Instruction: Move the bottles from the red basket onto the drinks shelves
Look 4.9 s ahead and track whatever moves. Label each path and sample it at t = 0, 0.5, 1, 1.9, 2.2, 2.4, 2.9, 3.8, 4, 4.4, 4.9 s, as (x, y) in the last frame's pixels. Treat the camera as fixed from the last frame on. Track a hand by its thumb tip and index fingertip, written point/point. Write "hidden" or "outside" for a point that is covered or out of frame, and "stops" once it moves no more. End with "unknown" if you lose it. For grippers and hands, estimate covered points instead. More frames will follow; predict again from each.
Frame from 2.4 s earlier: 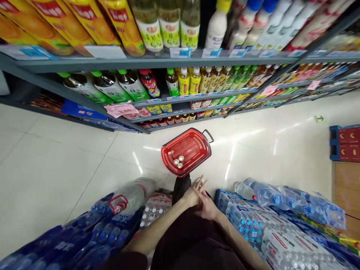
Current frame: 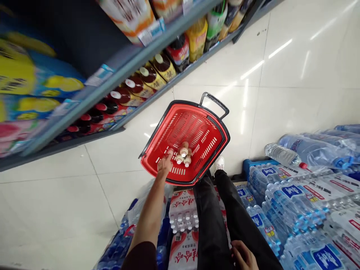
pink-white bottle with red label: (168, 156) (189, 220) hidden hidden hidden hidden hidden hidden hidden hidden hidden
left hand: (174, 160)/(171, 157) (195, 260)/(201, 238) unknown
right hand: (232, 247)/(230, 246) outside/(245, 255) unknown

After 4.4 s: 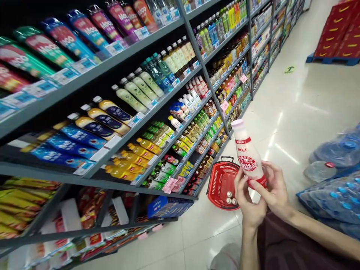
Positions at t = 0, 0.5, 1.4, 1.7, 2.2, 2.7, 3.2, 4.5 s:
pink-white bottle with red label: (248, 156) (250, 163) (245, 152) (254, 134) (255, 114) (228, 103) (191, 85) (196, 90)
left hand: (262, 191)/(246, 178) (258, 196)/(239, 178) (247, 169)/(241, 170) (247, 142)/(250, 136) (245, 93)/(242, 95) (224, 89)/(221, 92) (192, 74)/(188, 75) (207, 90)/(206, 89)
right hand: (250, 181)/(259, 165) (261, 185)/(260, 178) (253, 158)/(251, 151) (257, 131)/(252, 135) (261, 104)/(257, 111) (254, 106)/(252, 113) (267, 100)/(267, 104) (259, 97)/(261, 101)

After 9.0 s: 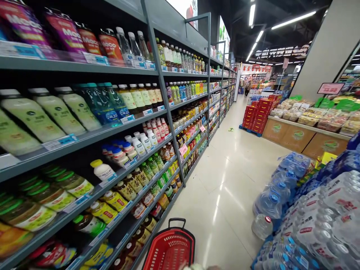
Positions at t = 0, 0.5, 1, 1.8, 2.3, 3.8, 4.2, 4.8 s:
pale green drink bottle with white cap: hidden (200, 249) (204, 242) (213, 209) (199, 222) (208, 247) (211, 248) (211, 243)

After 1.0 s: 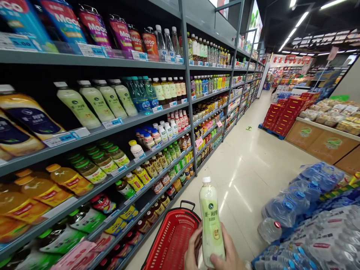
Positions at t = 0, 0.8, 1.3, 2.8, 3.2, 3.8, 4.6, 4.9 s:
pale green drink bottle with white cap: (211, 224) (225, 198) (210, 207) (215, 229) (217, 230) (218, 226) (216, 223) (214, 223)
left hand: (211, 253)/(201, 229) (233, 236)/(229, 217) (215, 245)/(205, 230) outside/(203, 228) outside/(202, 235) (223, 265)/(217, 246) (214, 262)/(204, 247) (214, 261)/(200, 244)
right hand: (211, 260)/(213, 224) (226, 247)/(238, 195) (202, 260)/(217, 202) (225, 206)/(200, 204) (226, 207)/(204, 203) (225, 202)/(208, 203) (223, 206)/(215, 206) (215, 212)/(216, 202)

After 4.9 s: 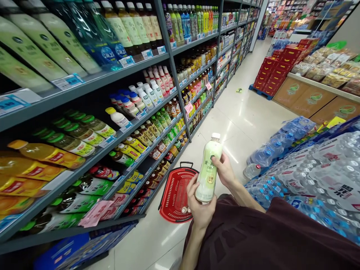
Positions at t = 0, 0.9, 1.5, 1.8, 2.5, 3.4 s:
pale green drink bottle with white cap: (209, 170) (215, 168) (216, 169) (221, 169) stops
left hand: (211, 191)/(199, 183) (218, 193)/(206, 175) (221, 198)/(204, 177) (207, 190)/(216, 178) (210, 189)/(214, 179) (226, 197)/(208, 183)
right hand: (211, 158)/(211, 152) (224, 149)/(211, 150) (227, 148)/(212, 146) (235, 149)/(216, 144) (228, 149)/(213, 147) (226, 143)/(219, 142)

